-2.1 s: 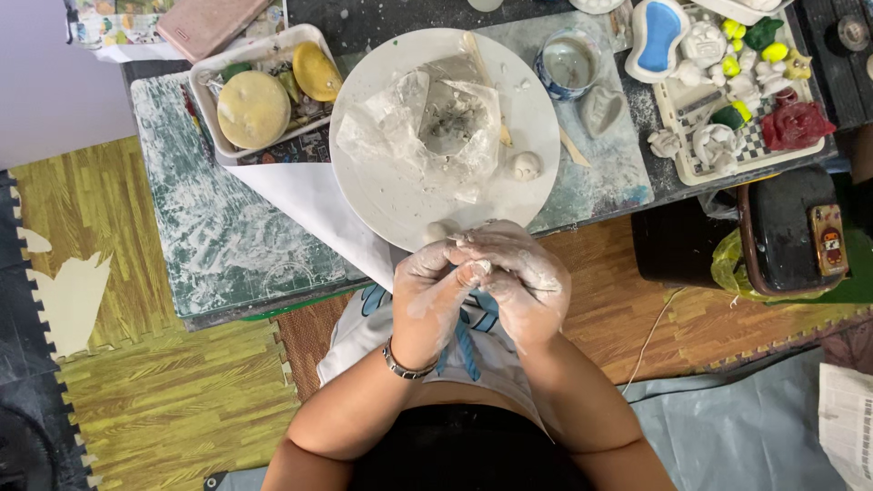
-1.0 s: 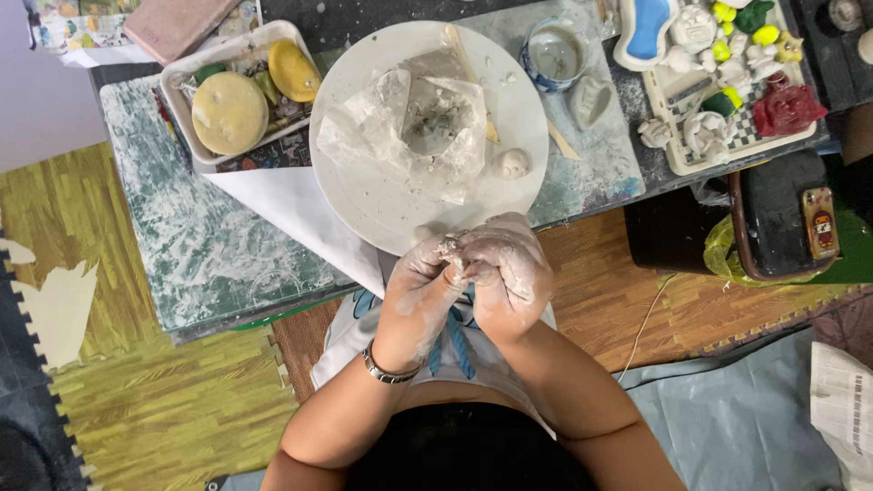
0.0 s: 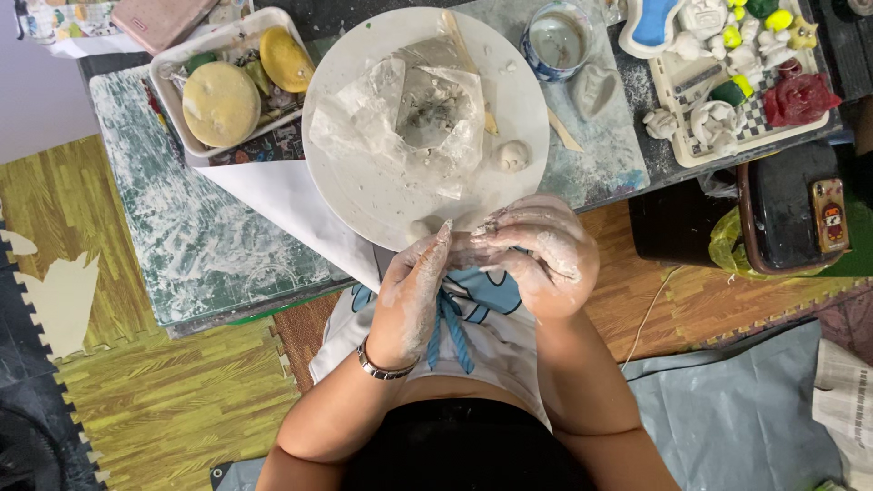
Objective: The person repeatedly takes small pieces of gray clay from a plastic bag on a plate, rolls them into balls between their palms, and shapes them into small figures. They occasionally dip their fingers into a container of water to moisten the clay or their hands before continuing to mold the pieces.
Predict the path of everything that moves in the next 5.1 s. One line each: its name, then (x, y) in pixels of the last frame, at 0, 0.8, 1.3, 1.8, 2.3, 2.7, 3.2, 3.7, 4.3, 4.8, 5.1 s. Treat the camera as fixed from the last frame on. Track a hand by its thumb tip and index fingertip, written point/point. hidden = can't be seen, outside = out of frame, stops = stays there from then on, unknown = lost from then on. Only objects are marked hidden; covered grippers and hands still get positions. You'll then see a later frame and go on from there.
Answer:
small gray clay piece: (477, 237) (476, 245) (478, 200) (464, 213) (461, 204) (458, 222) (453, 248) (448, 282) (446, 273) (444, 266) hidden
left hand: (442, 237)/(476, 239) (430, 235)/(461, 235) (414, 227)/(438, 218) (462, 210)/(461, 196) (441, 194)/(444, 199) (366, 202)/(447, 137) (347, 237)/(442, 131) (351, 296)/(382, 154) (373, 244)/(468, 166) (403, 233)/(495, 181) (393, 230)/(500, 182)
right hand: (492, 257)/(501, 237) (492, 247)/(496, 224) (493, 228)/(493, 199) (488, 219)/(465, 199) (485, 216)/(469, 191) (456, 285)/(457, 255) (438, 285)/(433, 254) (440, 288)/(442, 238) (442, 288)/(437, 263) (451, 275)/(455, 274) (444, 291)/(448, 263)

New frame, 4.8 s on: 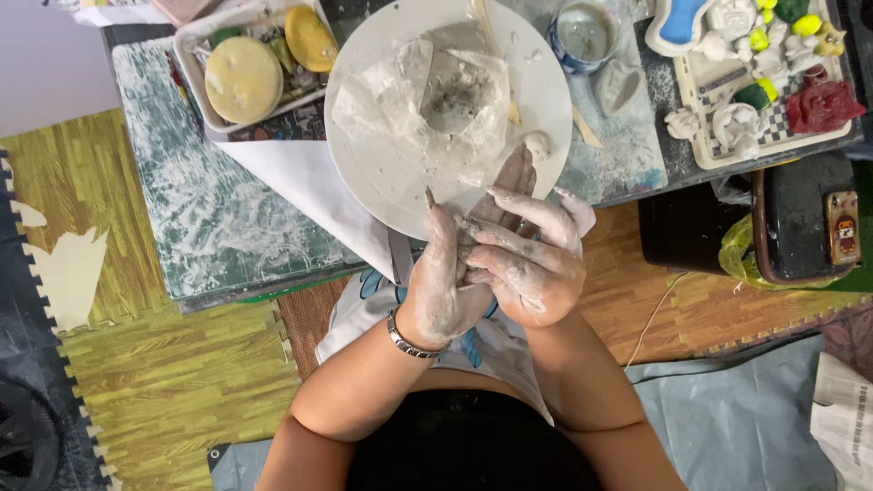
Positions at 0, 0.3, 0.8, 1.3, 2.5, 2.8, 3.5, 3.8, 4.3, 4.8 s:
left hand: (428, 207)/(518, 164) (416, 205)/(522, 165) (472, 222)/(503, 219) (401, 198)/(428, 191) (406, 207)/(433, 203) (402, 207)/(429, 201) (403, 207)/(421, 189) (404, 207)/(422, 189) (406, 209)/(416, 186) (409, 213)/(420, 194)
right hand: (469, 256)/(473, 255) (462, 271)/(467, 244) (478, 233)/(492, 168) (499, 121)/(492, 99) (499, 127)/(485, 114) (485, 139)/(487, 92) (498, 127)/(494, 72) (503, 150)/(492, 81) (525, 152)/(523, 101) (519, 146)/(545, 91)

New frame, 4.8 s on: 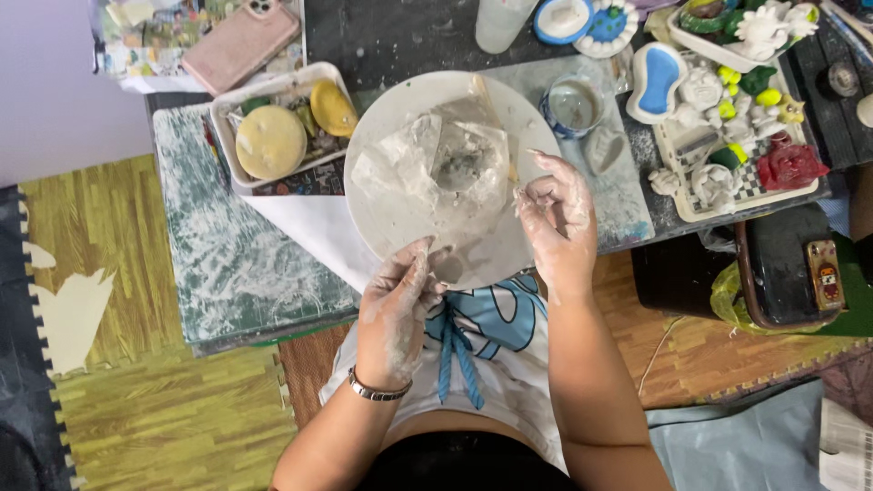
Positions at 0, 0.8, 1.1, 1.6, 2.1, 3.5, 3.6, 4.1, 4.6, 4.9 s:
left hand: (418, 260)/(428, 243) (416, 262)/(427, 248) (414, 260)/(425, 246) (420, 264)/(432, 249) (422, 270)/(431, 252) (481, 269)/(476, 252) (504, 270)/(502, 252) (489, 340)/(483, 219) (423, 319)/(448, 216) (406, 338)/(462, 230)
right hand: (518, 200)/(540, 154) (535, 194)/(544, 140) (541, 188)/(556, 138) (527, 195)/(550, 149) (491, 176)/(477, 147) (536, 274)/(504, 160) (597, 265)/(569, 156) (505, 316)/(516, 190) (474, 352)/(468, 260) (485, 330)/(487, 244)

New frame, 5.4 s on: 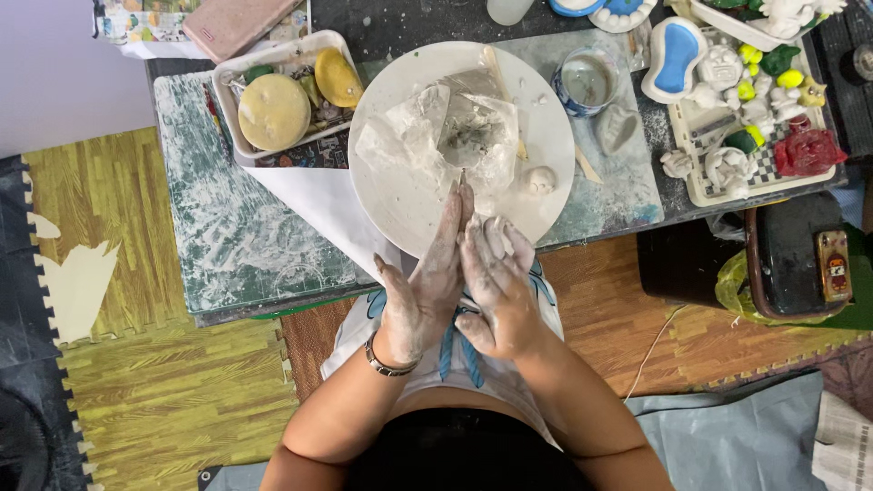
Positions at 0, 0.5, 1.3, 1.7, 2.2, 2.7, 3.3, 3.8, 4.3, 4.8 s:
small gray clay piece: hidden hidden hidden hidden (445, 268) (444, 271) (461, 290) (544, 259) (561, 261) (520, 287)
round gray clay figure with bumps: (452, 244) (452, 244) (452, 244) (452, 244) (452, 244) (452, 244) (452, 244) (452, 244) (455, 248) (436, 259)
left hand: (370, 268)/(463, 195) (508, 318)/(520, 243) (515, 317)/(509, 289) (414, 265)/(437, 294) (443, 270)/(461, 273) (445, 273)/(460, 275) (460, 288)/(479, 292) (446, 265)/(426, 230) (460, 275)/(457, 227) (418, 280)/(441, 242)
right hand: (461, 316)/(470, 238) (542, 265)/(554, 167) (591, 218)/(529, 158) (572, 267)/(506, 235) (547, 273)/(516, 245) (504, 289)/(496, 253) (467, 306)/(470, 276) (529, 265)/(536, 243) (543, 263)/(552, 245) (496, 298)/(507, 268)

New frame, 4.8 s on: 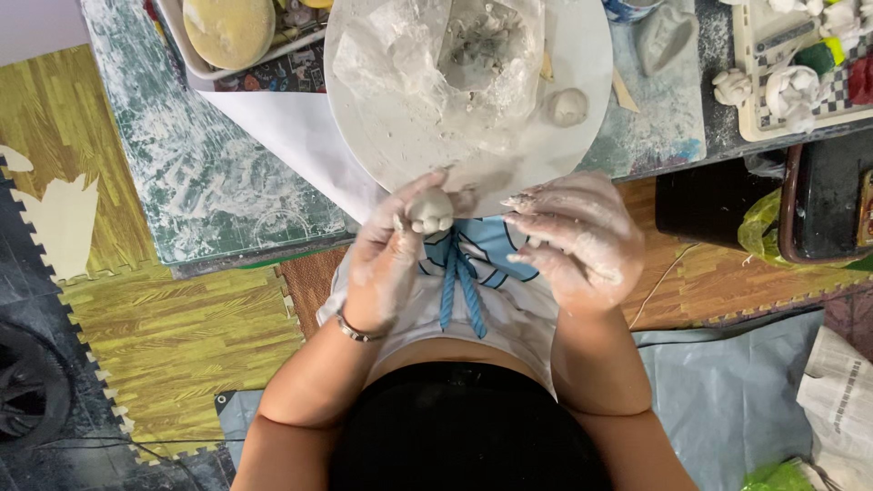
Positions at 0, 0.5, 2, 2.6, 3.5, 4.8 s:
small gray clay piece: (535, 241) (503, 237) (501, 238) hidden hidden hidden
round gray clay figure with bumps: (431, 211) (469, 226) (486, 234) (484, 264) (481, 253) (471, 240)
left hand: (411, 230)/(439, 179) (442, 241)/(486, 194) (452, 252)/(488, 228) (452, 286)/(488, 245) (452, 277)/(481, 235) (463, 275)/(460, 201)
right hand: (504, 254)/(520, 218) (481, 255)/(494, 208) (490, 256)/(499, 218) (486, 290)/(496, 271) (476, 287)/(486, 257) (483, 316)/(497, 221)

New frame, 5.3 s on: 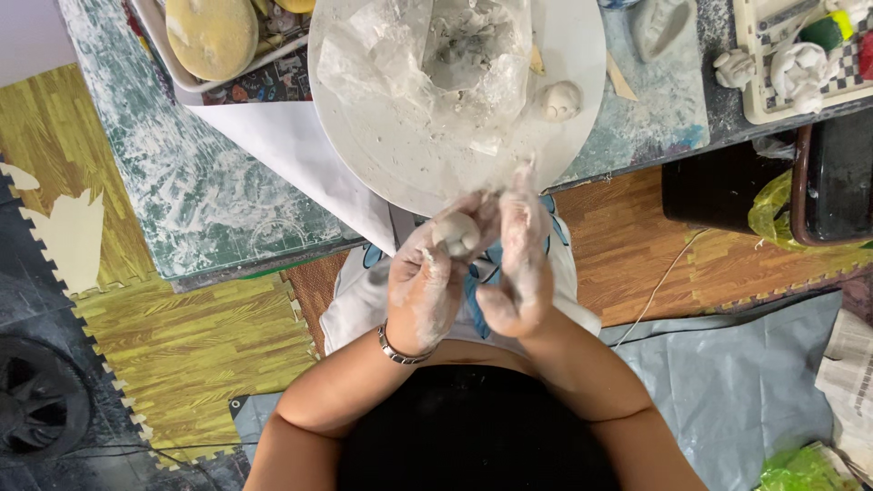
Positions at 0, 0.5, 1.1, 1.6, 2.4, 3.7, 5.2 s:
round gray clay figure with bumps: (456, 235) (471, 255) (467, 230) (473, 240) (475, 214) (476, 238) (476, 245)
left hand: (431, 258)/(471, 225) (460, 276)/(489, 221) (472, 266)/(469, 186) (458, 251)/(488, 212) (436, 226)/(481, 196) (474, 260)/(461, 210) (457, 252)/(485, 206)
right hand: (483, 285)/(518, 217) (484, 275)/(487, 250) (507, 282)/(487, 213) (489, 261)/(489, 234) (482, 259)/(498, 179) (495, 254)/(483, 192) (478, 289)/(498, 229)

